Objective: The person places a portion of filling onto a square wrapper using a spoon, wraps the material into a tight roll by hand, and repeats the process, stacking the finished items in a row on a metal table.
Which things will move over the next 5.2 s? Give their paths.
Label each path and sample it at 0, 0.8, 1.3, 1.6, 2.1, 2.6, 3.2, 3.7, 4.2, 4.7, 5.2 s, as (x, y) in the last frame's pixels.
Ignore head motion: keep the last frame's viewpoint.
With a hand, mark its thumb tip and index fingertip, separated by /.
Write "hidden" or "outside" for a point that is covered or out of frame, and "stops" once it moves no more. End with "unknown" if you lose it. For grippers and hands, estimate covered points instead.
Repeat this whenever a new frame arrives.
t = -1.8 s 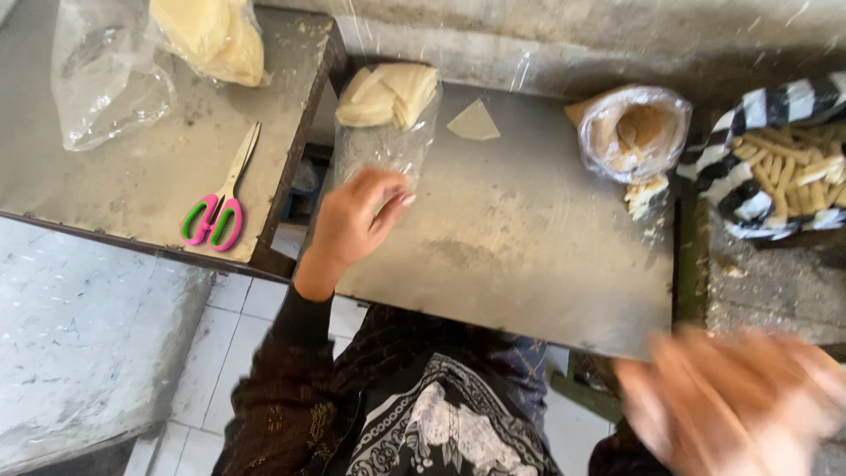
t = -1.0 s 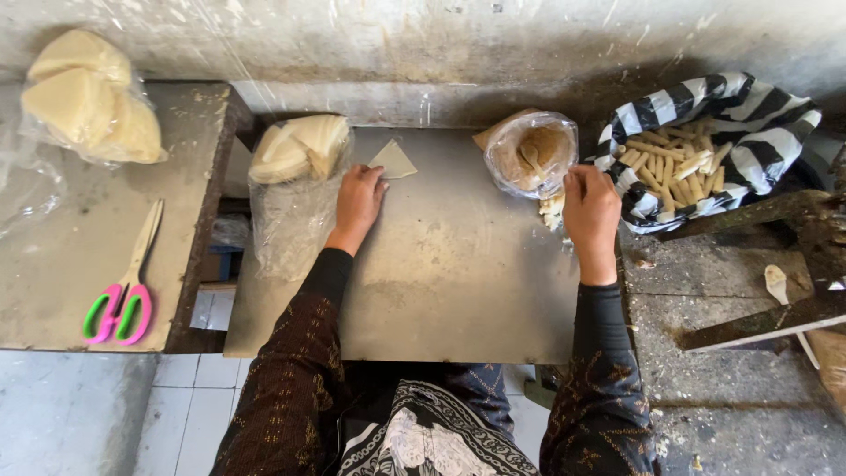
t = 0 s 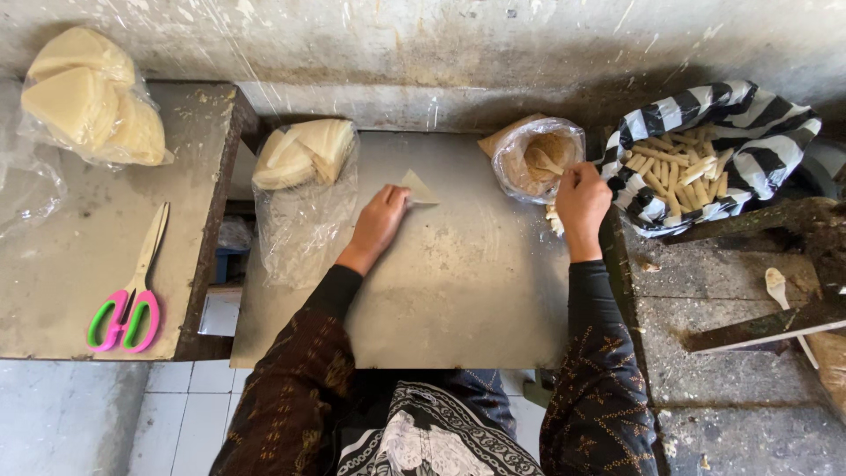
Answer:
thin triangular pastry wrapper: (416, 190) (422, 242) (425, 249) (425, 249) (427, 250) (425, 249) (425, 252) (422, 253) (425, 252) (428, 255) (424, 247)
small pale spoon: (546, 163) (506, 203) (434, 247) (424, 251) (423, 254) (533, 184) (533, 165) stops
left hand: (408, 203)/(405, 197) (409, 263)/(410, 258) (402, 268)/(399, 254) (398, 264)/(393, 250) (396, 263)/(392, 256) (397, 263)/(393, 257) (394, 258)/(394, 244) (397, 258)/(398, 250) (403, 261)/(401, 254) (405, 263)/(402, 257) (396, 248)/(395, 243)
right hand: (571, 170)/(571, 169) (538, 215)/(535, 212) (468, 249)/(464, 246) (457, 257)/(455, 252) (453, 262)/(450, 258) (566, 200)/(564, 201) (514, 216)/(515, 207) (437, 266)/(437, 259) (443, 263)/(440, 254) (452, 247)/(454, 242) (444, 250)/(442, 245)

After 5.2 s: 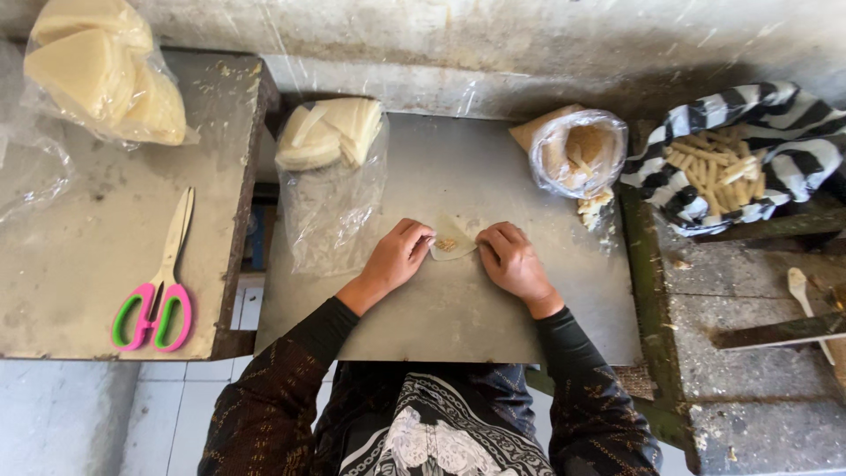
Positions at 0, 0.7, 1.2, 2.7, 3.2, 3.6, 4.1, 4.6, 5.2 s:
left hand: (431, 241)/(430, 235) (428, 241)/(429, 233) (434, 247)/(434, 238) (444, 258)/(443, 242) (445, 252)/(443, 242) (447, 260)/(444, 242) (442, 253)/(442, 245) (441, 244)/(439, 237) (446, 252)/(439, 244)
right hand: (483, 245)/(482, 240) (481, 246)/(477, 238) (471, 242)/(469, 235) (461, 256)/(456, 243) (455, 257)/(454, 242) (462, 251)/(453, 239) (457, 251)/(453, 243) (457, 246)/(455, 235) (451, 250)/(452, 243)

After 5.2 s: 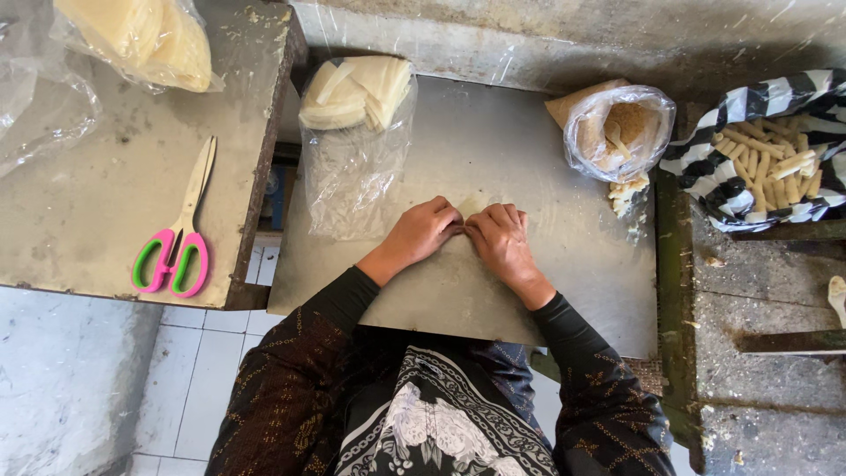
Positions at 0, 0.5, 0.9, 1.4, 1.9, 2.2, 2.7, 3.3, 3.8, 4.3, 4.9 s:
thin triangular pastry wrapper: (467, 216) (464, 216) (464, 215) (465, 216) (464, 212) (463, 210) (460, 192) (460, 189) hidden hidden hidden
left hand: (462, 231)/(456, 222) (459, 225)/(453, 218) (460, 220)/(452, 213) (459, 219)/(454, 212) (459, 213)/(455, 207) (458, 211)/(451, 208) (452, 197)/(449, 192) (450, 195)/(448, 190) (449, 196)/(450, 191) (462, 222)/(457, 214) (352, 244)/(343, 219)
right hand: (468, 230)/(470, 222) (467, 228)/(469, 221) (470, 222)/(470, 216) (469, 220)/(472, 215) (473, 215)/(472, 209) (477, 224)/(470, 210) (453, 204)/(470, 167) (468, 192)/(470, 182) (687, 152)/(670, 176) (557, 184)/(553, 187) (494, 221)/(496, 212)

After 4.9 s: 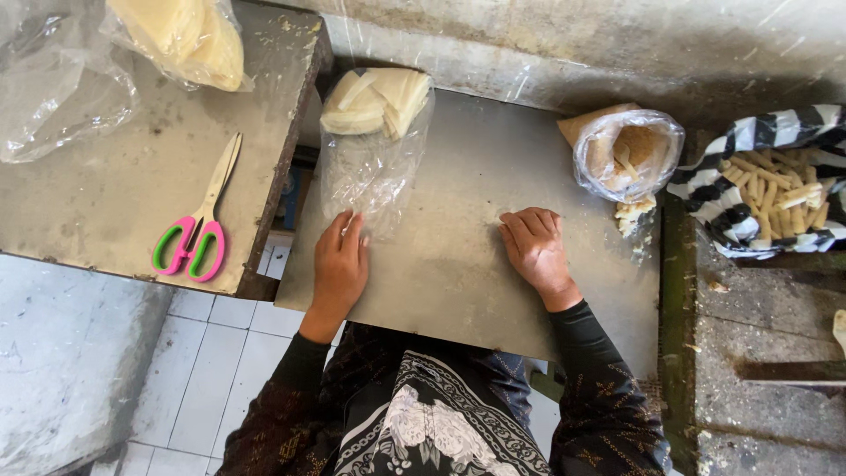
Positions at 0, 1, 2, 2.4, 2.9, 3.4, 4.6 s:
left hand: (365, 241)/(358, 216) (336, 213)/(337, 207) (380, 177)/(383, 153) (403, 127)/(394, 86) (400, 115)/(396, 89) (401, 107)/(399, 89) (394, 91)/(394, 77)
right hand: (502, 226)/(504, 217) (491, 229)/(491, 218) (399, 204)/(397, 194) stops

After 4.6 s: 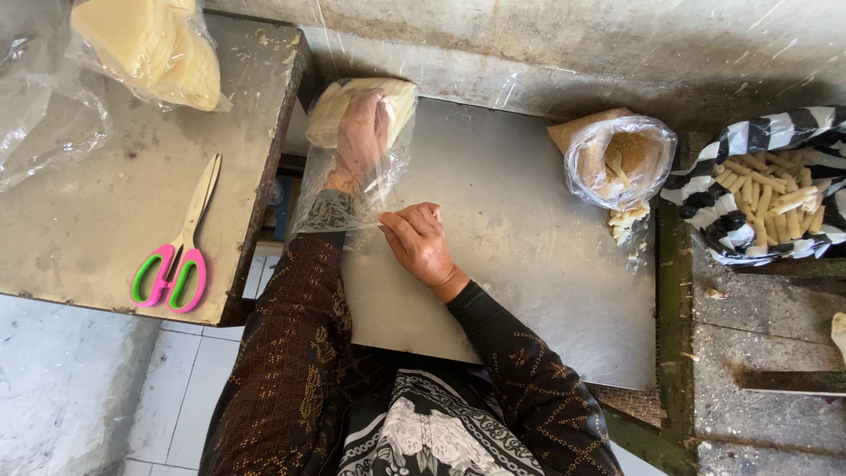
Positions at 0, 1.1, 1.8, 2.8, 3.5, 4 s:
small stack of triangular wrappers: hidden hidden (371, 209) (448, 148) (483, 184) (484, 166)
left hand: (382, 103)/(381, 88) (387, 109)/(386, 91) (348, 213)/(347, 192) (422, 138)/(425, 127) (455, 174)/(457, 164) (457, 180)/(475, 175)
right hand: (382, 225)/(383, 214) (383, 225)/(382, 216) (389, 225)/(398, 206) (461, 252)/(456, 242) (497, 187)/(490, 173) (470, 208)/(479, 187)

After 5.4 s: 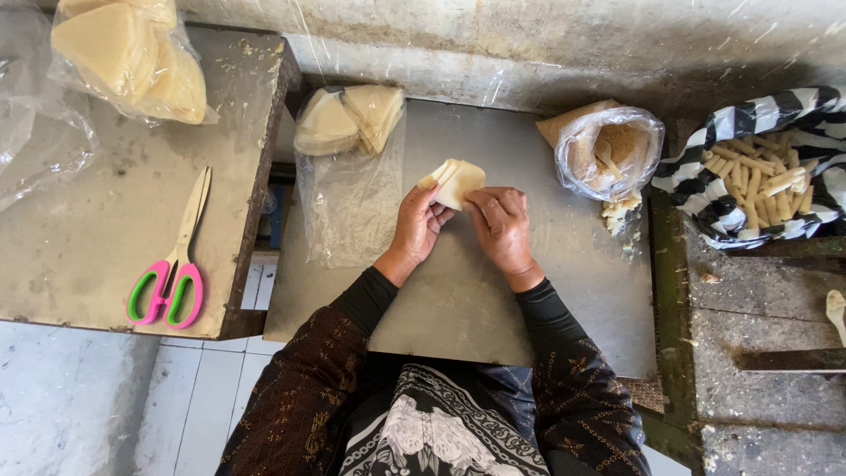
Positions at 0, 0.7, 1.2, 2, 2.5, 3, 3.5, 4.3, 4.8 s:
small stack of triangular wrappers: (455, 182) (438, 192) (439, 191) (437, 197) stops
left hand: (432, 184)/(443, 180) (419, 199)/(434, 184) (425, 200)/(435, 183) (426, 196)/(433, 190) (435, 200)/(436, 191) (441, 205)/(440, 193) stops
right hand: (467, 204)/(470, 194) (447, 225)/(457, 204) (456, 211)/(456, 202) (452, 214)/(453, 208) (444, 223)/(455, 205) (441, 225)/(452, 210) (463, 205)/(461, 200) (455, 210)/(456, 204) (457, 211)/(458, 208)

